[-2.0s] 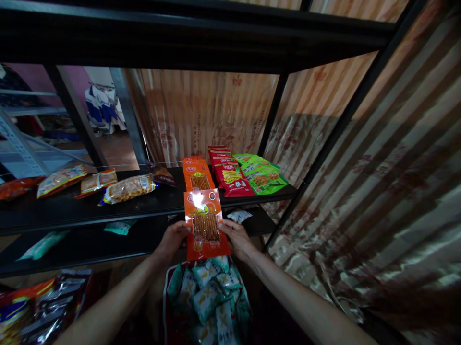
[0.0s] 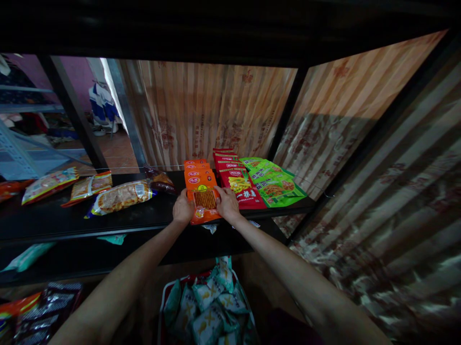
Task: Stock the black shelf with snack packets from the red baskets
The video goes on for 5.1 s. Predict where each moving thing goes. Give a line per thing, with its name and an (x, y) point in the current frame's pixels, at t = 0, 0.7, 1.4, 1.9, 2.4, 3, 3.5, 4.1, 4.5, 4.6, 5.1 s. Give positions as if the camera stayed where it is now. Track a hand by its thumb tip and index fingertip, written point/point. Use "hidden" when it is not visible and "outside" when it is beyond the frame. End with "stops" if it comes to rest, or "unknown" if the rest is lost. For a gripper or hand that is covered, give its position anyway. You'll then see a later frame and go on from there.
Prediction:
orange spicy strip packet: (204, 199) (202, 201) (201, 200) (201, 197) (200, 198) (202, 196) (201, 194) stops
left hand: (191, 201)/(187, 191) (195, 204)/(193, 198) (192, 203)/(192, 196) (197, 205)/(196, 197) (198, 211)/(197, 201) (196, 205)/(194, 196) (195, 202)/(193, 195) (195, 202)/(188, 191) (196, 201)/(184, 187) (196, 201)/(184, 187) (194, 198)/(182, 183)
right hand: (219, 200)/(215, 188) (201, 205)/(202, 192) unknown

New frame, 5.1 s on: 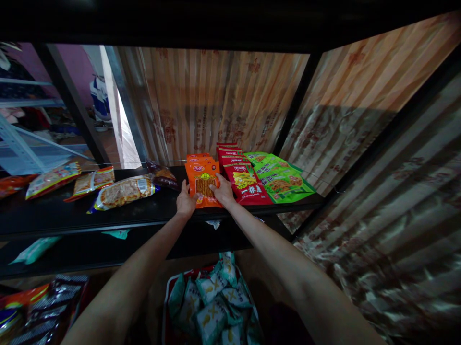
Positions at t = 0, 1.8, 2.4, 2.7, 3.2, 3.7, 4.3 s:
left hand: (198, 193)/(185, 178) (199, 190)/(190, 179) (198, 190)/(190, 181) (199, 191)/(191, 181) (200, 195)/(192, 184) (203, 200)/(195, 188) (206, 199)/(197, 186)
right hand: (211, 186)/(214, 174) (210, 185)/(213, 177) (210, 185)/(213, 177) (210, 185)/(214, 176) (209, 188)/(211, 177) (206, 193)/(207, 182) (207, 193)/(210, 180)

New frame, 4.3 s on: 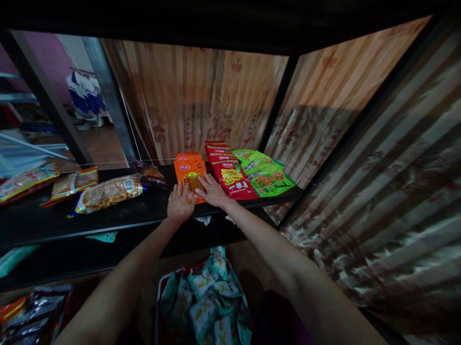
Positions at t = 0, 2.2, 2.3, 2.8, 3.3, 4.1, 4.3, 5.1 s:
left hand: (195, 196)/(186, 184) (182, 169)/(182, 169) (181, 169)/(182, 169) (182, 171)/(182, 169) (180, 169)/(181, 170) (192, 174)/(193, 167) (219, 199)/(221, 189) (226, 188)/(221, 180)
right hand: (195, 190)/(198, 177) (201, 164)/(199, 164) (201, 164)/(199, 165) (202, 166)/(200, 165) (200, 167)/(202, 164) (204, 172)/(202, 164) (231, 185)/(226, 176) (256, 172)/(250, 168)

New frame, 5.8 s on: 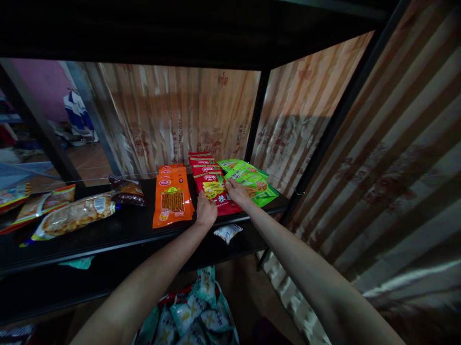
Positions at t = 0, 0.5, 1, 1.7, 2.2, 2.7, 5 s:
left hand: (210, 201)/(203, 191) (209, 194)/(202, 185) (205, 185)/(199, 180) (213, 191)/(203, 183) (225, 199)/(221, 185) (231, 205)/(228, 189) unknown
right hand: (228, 182)/(226, 180) (226, 183)/(225, 180) (222, 179)/(222, 177) (222, 180)/(221, 178) (222, 175)/(219, 169) unknown

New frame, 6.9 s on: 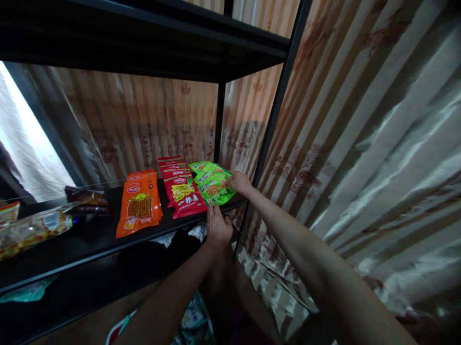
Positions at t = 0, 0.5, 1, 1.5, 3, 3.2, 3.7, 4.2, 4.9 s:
left hand: (224, 218)/(217, 203) (228, 213)/(218, 198) (228, 211)/(220, 195) (230, 199)/(219, 191) (226, 200)/(218, 189) stops
right hand: (229, 177)/(227, 173) (228, 182)/(231, 182) (234, 179)/(232, 180) (236, 179)/(234, 181) (226, 173)/(226, 171) (228, 173)/(229, 170) (233, 179)/(234, 177) stops

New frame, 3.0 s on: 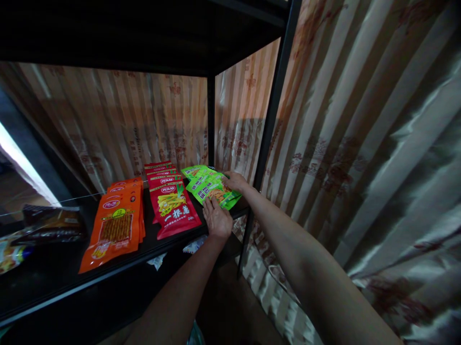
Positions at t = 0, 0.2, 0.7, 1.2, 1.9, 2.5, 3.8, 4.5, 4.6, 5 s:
right hand: (222, 178)/(222, 175) (223, 178)/(225, 174) (230, 184)/(232, 182) (230, 186)/(230, 181) (231, 182)/(231, 180) (223, 172)/(222, 174) (230, 169)/(229, 178) (231, 177)/(229, 180) unknown

